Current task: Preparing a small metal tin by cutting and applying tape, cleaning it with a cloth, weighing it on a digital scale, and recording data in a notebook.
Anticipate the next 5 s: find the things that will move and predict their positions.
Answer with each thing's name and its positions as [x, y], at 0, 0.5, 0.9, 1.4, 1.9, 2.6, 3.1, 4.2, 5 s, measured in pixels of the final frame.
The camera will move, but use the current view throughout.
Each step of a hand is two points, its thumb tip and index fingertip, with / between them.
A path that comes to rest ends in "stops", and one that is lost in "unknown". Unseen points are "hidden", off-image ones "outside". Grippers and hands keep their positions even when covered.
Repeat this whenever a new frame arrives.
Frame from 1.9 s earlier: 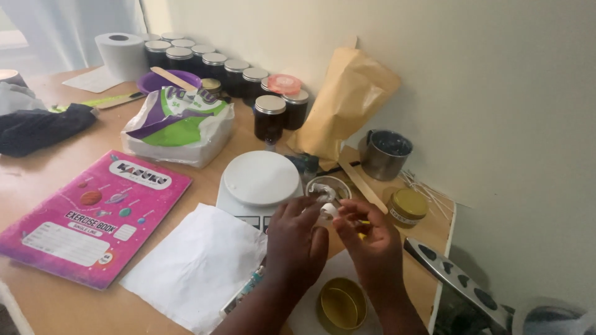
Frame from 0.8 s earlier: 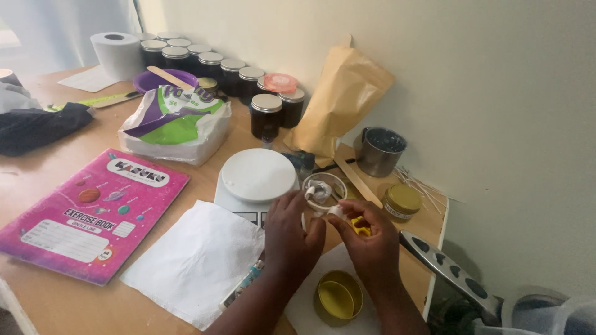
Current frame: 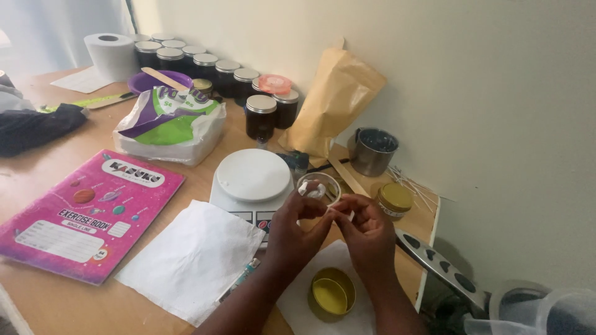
open gold metal tin: [332, 293] [332, 293] [332, 293] [325, 278] [323, 291] [322, 276] [331, 250] stops
long strip of white tape: [332, 211] [329, 203] [327, 207] [309, 201] [317, 217] [314, 213] [315, 215] [345, 223] [345, 240]
small scrap of white tape: [303, 188] [287, 187] [284, 185] [262, 191] [278, 201] [278, 197] [279, 197] [316, 215] [297, 214]
left hand: [336, 215]/[322, 185] [315, 203]/[305, 182] [312, 199]/[304, 186] [299, 196]/[287, 192] [310, 210]/[301, 208] [305, 207]/[299, 207] [307, 210]/[300, 205] [327, 218]/[324, 227] [324, 229]/[322, 231]
right hand: [335, 217]/[342, 199] [334, 213]/[339, 207] [349, 210]/[345, 202] [331, 262]/[329, 244] [326, 240]/[342, 205] [323, 268]/[321, 245] [345, 222]/[331, 213] [362, 232]/[360, 232] [368, 249]/[360, 246]

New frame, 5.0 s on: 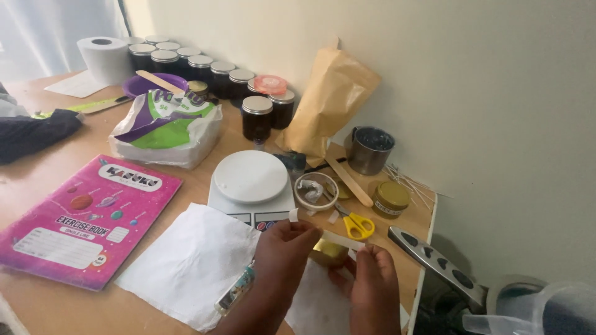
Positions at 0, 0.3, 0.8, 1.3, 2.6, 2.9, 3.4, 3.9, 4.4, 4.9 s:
open gold metal tin: [330, 252] [313, 193] [309, 195] [310, 193] [314, 196] stops
long strip of white tape: [342, 240] [326, 197] [321, 201] [318, 199] [316, 202] [319, 199] [319, 202] stops
small scrap of white tape: [293, 215] [276, 194] [273, 192] [269, 192] [270, 194] stops
left hand: [320, 230]/[318, 231] [305, 203]/[304, 198] [301, 204]/[296, 201] stops
right hand: [364, 249]/[357, 246] [344, 197]/[338, 192] [340, 203]/[337, 199] [337, 201]/[334, 199] [337, 204]/[336, 202] [338, 201]/[337, 202] [337, 204]/[337, 205] stops

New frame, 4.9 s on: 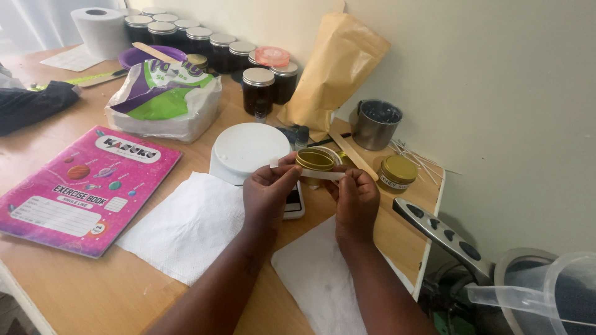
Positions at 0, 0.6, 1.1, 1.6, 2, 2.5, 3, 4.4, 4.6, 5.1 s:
left hand: [305, 172]/[300, 169] [307, 170]/[302, 167] [299, 168]/[295, 159] [307, 168]/[296, 156] [297, 162]/[292, 156] [323, 180]/[291, 152] [326, 181]/[293, 153] [323, 181]/[297, 156] [317, 177]/[295, 154] [316, 170]/[295, 154]
right hand: [340, 177]/[339, 176] [339, 178]/[337, 176] [340, 176]/[339, 176] [340, 173]/[339, 175] [341, 174]/[341, 173] [336, 173]/[333, 173] [335, 171]/[333, 173] [326, 166]/[327, 153] [335, 162]/[328, 147] [337, 160]/[323, 148]

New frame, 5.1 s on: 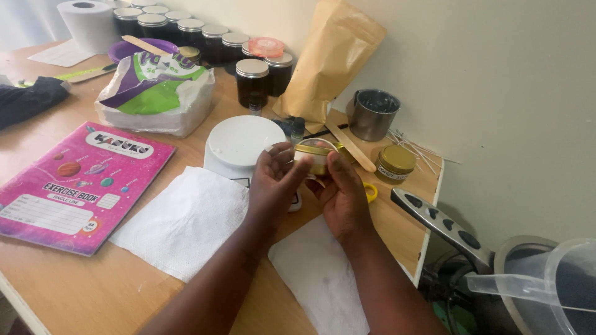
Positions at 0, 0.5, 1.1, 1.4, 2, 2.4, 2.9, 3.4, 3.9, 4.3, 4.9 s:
open gold metal tin: [314, 159] [313, 162] [315, 163] [317, 164] [317, 163] [321, 166] [317, 218] [310, 246] stops
long strip of white tape: [316, 160] [314, 167] [316, 170] [319, 170] [316, 168] [321, 172] [316, 217] [310, 264] [310, 264] hidden hidden
small scrap of white tape: [269, 147] hidden hidden hidden hidden hidden [296, 157] hidden hidden hidden hidden
left hand: [311, 161]/[290, 145] [302, 158]/[289, 141] [301, 164]/[288, 139] [304, 162]/[290, 140] [303, 161]/[288, 141] [295, 159]/[288, 140] [303, 184]/[314, 170] [307, 194]/[314, 195] [286, 165]/[296, 167] [294, 168]/[301, 176] [294, 166]/[297, 173]
right hand: [332, 150]/[318, 138] [332, 155]/[320, 139] [340, 158]/[326, 138] [350, 155]/[327, 136] [335, 155]/[323, 142] [349, 155]/[330, 140] [332, 183]/[321, 178] [314, 172]/[311, 167] [306, 185]/[310, 186] [307, 186]/[315, 179] [308, 183]/[312, 183]

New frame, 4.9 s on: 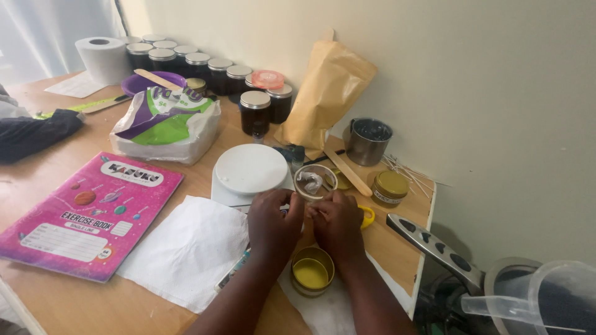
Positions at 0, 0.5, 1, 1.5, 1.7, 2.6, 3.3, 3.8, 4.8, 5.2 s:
white paper napkin: [186, 252] [186, 252] [186, 252] [186, 252] [186, 252] [186, 252] [176, 251] [246, 154] [242, 221] [263, 217]
left hand: [296, 193]/[299, 200] [296, 184]/[294, 220] [299, 185]/[299, 194] [301, 206]/[292, 193] [299, 211]/[287, 193] [293, 190]/[301, 187] [260, 222]/[250, 207] [266, 177]/[264, 176] [223, 182]/[256, 172] [232, 168]/[265, 173]
right hand: [309, 208]/[312, 208] [335, 194]/[327, 184] [338, 188]/[334, 213] [362, 200]/[361, 173] [354, 206]/[349, 182] [361, 189]/[343, 215] [331, 196]/[328, 199] [335, 195]/[332, 194] [236, 187]/[242, 163] [275, 172]/[273, 172]

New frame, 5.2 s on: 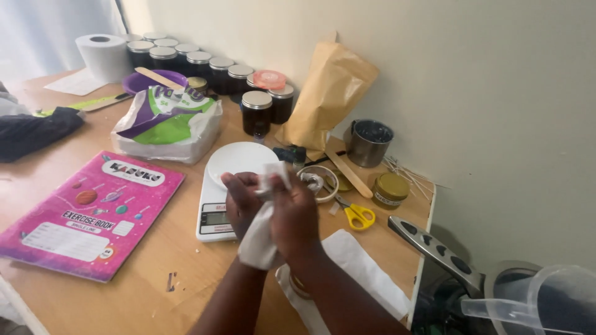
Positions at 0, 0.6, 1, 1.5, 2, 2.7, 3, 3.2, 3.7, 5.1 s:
white paper napkin: [261, 223] [319, 199] [324, 189] [314, 205] [295, 194] [294, 176] [318, 180] [317, 197] [320, 207] [307, 201]
green and purple napkin packet: [168, 124] [168, 124] [168, 124] [168, 124] [168, 124] [168, 124] [168, 124] [168, 124] [158, 120] [177, 136]
lime green knife: [89, 103] [89, 103] [89, 103] [89, 103] [89, 103] [89, 103] [89, 103] [89, 103] [89, 103] [78, 109]
left hand: [230, 172]/[263, 178] [262, 189]/[283, 196] [327, 201]/[319, 175] [318, 198]/[309, 209] [283, 188]/[302, 208] [284, 189]/[290, 179] [307, 191]/[335, 198] [261, 159]/[283, 173] [149, 122]/[152, 119] [115, 141]/[111, 120]
right hand: [273, 177]/[271, 177] [362, 158]/[336, 168] [352, 158]/[317, 146] [365, 177]/[296, 158] [332, 192]/[278, 164] [301, 187]/[303, 183] [338, 172]/[330, 155] [328, 181]/[318, 174] [345, 172]/[324, 197] [319, 183]/[302, 195]

